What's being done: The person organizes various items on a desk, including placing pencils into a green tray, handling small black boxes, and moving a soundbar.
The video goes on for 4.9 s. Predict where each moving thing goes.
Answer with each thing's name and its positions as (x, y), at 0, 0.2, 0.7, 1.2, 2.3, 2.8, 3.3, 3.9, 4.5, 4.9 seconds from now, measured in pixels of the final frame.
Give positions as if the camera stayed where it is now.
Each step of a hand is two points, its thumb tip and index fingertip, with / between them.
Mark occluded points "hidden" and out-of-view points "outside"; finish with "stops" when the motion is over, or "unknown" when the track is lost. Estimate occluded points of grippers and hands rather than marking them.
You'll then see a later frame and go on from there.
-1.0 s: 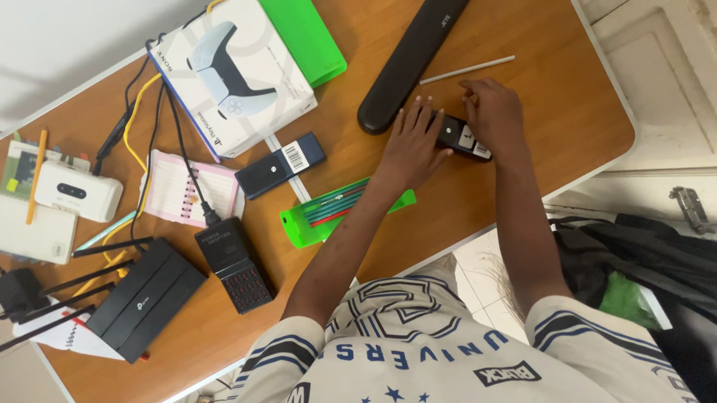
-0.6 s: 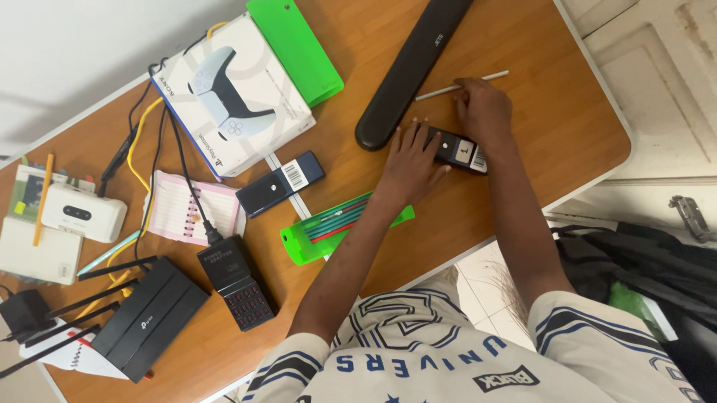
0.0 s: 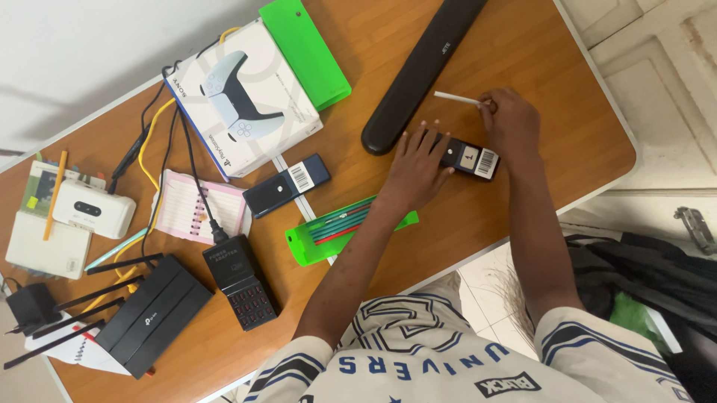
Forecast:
white pencil: (476, 103) (470, 114) (395, 194) (350, 247) (345, 243) hidden hidden (372, 227) stops
long black soundbar: (439, 41) (439, 41) (439, 41) (439, 41) (439, 41) (439, 41) (439, 41) (445, 42) (447, 34) (462, 54)
left hand: (450, 170)/(445, 136) (446, 165)/(443, 125) (376, 211)/(382, 203) (333, 264)/(339, 256) (356, 282)/(349, 262) (357, 263)/(348, 237) (377, 196)/(373, 154) (410, 122)/(398, 88) (415, 117)/(398, 68) (423, 124)/(413, 72)
right hand: (480, 105)/(483, 100) (473, 118)/(477, 113) (401, 198)/(404, 190) (361, 250)/(365, 242) (353, 248)/(356, 237) (360, 236)/(362, 227) (376, 175)/(379, 168) (411, 105)/(416, 100) (409, 79)/(408, 61) (419, 83)/(426, 68)

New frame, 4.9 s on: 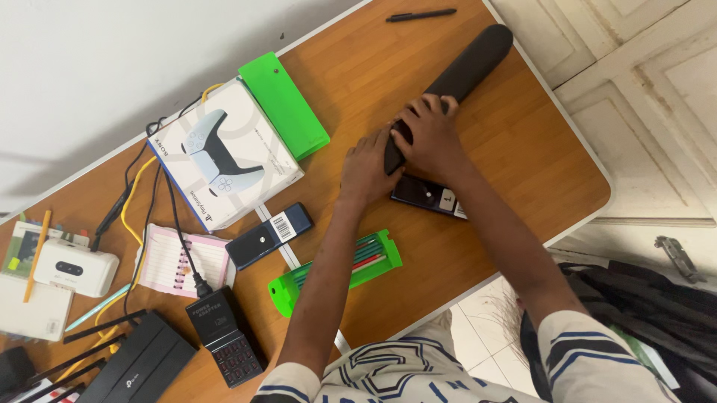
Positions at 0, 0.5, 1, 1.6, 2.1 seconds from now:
black pen: (421, 15) (421, 15) (426, 11) (432, 7) (397, 54)
left hand: (401, 169)/(388, 123) (428, 101)/(406, 77) (431, 82)/(408, 50) (430, 81)/(404, 50) (399, 92)/(384, 46)
right hand: (395, 133)/(401, 118) (413, 69)/(415, 51) (433, 9)/(437, 18) (432, 6)/(433, 10) (406, 59)/(402, 52)

